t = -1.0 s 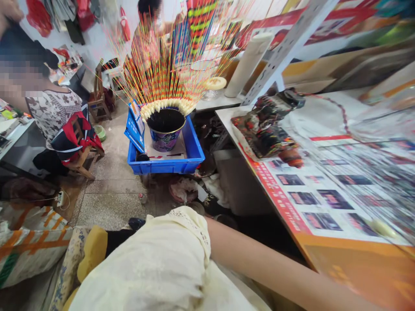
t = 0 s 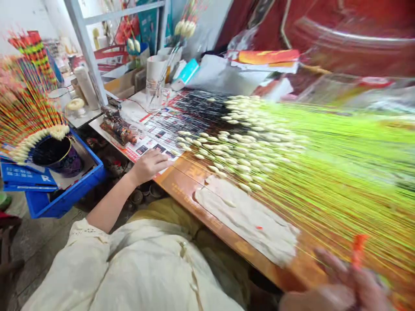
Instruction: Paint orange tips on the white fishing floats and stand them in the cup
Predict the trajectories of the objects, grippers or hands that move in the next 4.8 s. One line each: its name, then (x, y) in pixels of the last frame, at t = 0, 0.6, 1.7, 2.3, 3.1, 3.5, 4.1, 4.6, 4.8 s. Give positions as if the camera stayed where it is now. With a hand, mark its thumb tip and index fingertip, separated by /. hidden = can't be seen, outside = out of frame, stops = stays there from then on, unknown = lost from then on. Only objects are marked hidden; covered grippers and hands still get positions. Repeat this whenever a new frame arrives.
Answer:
orange-tipped paintbrush: (356, 276) (348, 278) outside hidden hidden hidden hidden hidden outside
white fishing float: (228, 203) (228, 203) (351, 223) (385, 242) outside outside outside outside outside
left hand: (164, 165)/(173, 163) (162, 161)/(168, 160) (329, 241)/(351, 245) (320, 235)/(345, 239) (320, 233)/(351, 239) (316, 231)/(350, 237) (317, 232)/(353, 239) (316, 234)/(345, 240) (318, 235)/(334, 236)
right hand: (350, 290)/(356, 261) (322, 274)/(352, 260) (390, 292)/outside unknown

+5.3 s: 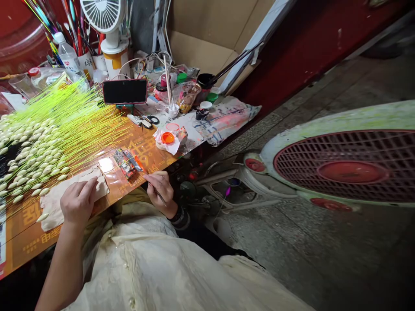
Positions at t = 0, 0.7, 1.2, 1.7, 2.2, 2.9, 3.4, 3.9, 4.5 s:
orange-tipped paintbrush: (149, 179) (147, 181) (145, 180) (149, 178) (148, 186) (135, 189) stops
right hand: (149, 184)/(145, 177) (145, 186)/(141, 178) (145, 186)/(140, 179) (150, 181)/(144, 174) (147, 192)/(142, 184) (136, 195)/(130, 187) (135, 196)/(128, 188) (137, 194)/(131, 187) (137, 194)/(131, 185)

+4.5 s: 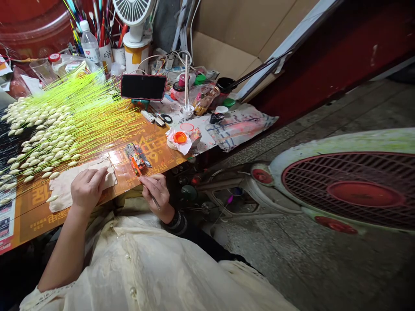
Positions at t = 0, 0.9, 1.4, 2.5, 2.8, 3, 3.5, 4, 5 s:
orange-tipped paintbrush: (145, 181) (133, 188) (134, 187) (126, 194) (125, 192) (124, 192) (127, 193) (119, 197) (118, 200)
left hand: (105, 173)/(107, 169) (106, 176)/(108, 171) (106, 175)/(108, 171) (88, 186)/(92, 180) stops
right hand: (144, 187)/(141, 177) (134, 194)/(128, 185) (135, 194)/(130, 185) (129, 201)/(122, 192) (128, 200)/(120, 191) (128, 200)/(120, 191) (129, 199)/(122, 191) (122, 204)/(112, 196) (121, 207)/(111, 198)

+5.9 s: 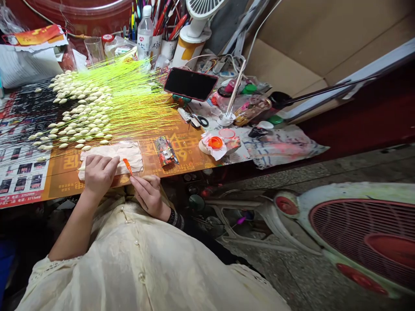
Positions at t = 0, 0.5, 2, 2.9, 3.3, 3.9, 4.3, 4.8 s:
orange-tipped paintbrush: (135, 181) (137, 182) (122, 187) (122, 187) (115, 191) (112, 190) (114, 190) (110, 192)
white fishing float: (82, 168) (82, 169) (77, 173) (77, 173) (72, 175) stops
left hand: (117, 163)/(121, 158) (116, 164)/(120, 159) (102, 169)/(105, 164) (101, 170)/(105, 164) (92, 173)/(95, 166) (92, 174)/(96, 165) (92, 173)/(95, 165) (90, 175)/(93, 166)
right hand: (136, 189)/(131, 178) (137, 191)/(132, 180) (123, 195)/(115, 186) (122, 195)/(115, 186) (118, 198)/(108, 190) (114, 197)/(105, 188) (115, 197)/(107, 188) (114, 199)/(102, 192)

